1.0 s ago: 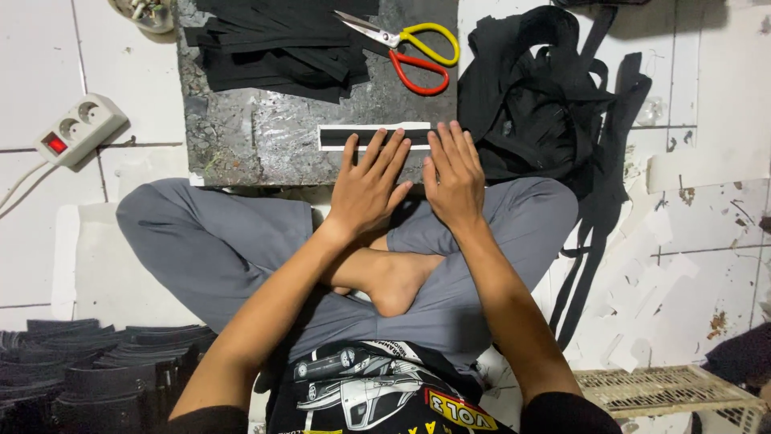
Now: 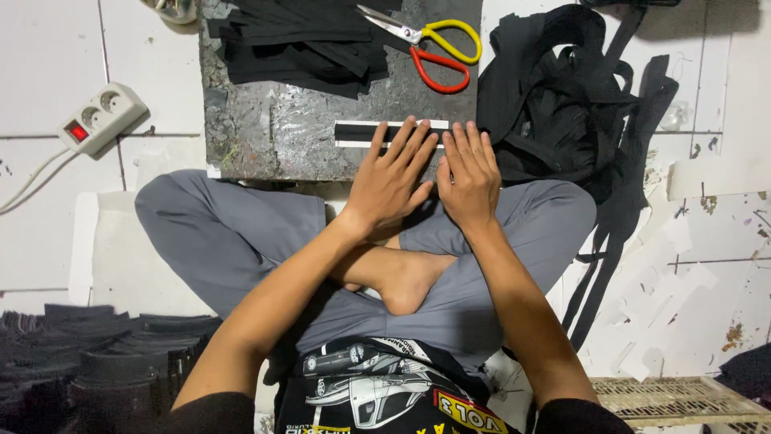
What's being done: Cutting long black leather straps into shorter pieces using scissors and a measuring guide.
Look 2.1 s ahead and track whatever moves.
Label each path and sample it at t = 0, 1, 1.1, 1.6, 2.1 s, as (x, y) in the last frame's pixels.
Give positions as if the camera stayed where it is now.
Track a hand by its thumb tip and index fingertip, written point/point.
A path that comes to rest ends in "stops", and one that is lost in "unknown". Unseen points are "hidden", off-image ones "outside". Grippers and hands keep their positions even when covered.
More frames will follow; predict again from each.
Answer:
right hand: (446, 157)/(447, 134) (451, 158)/(457, 134) (449, 159)/(456, 134) (449, 158)/(455, 134) (451, 74)/(446, 41)

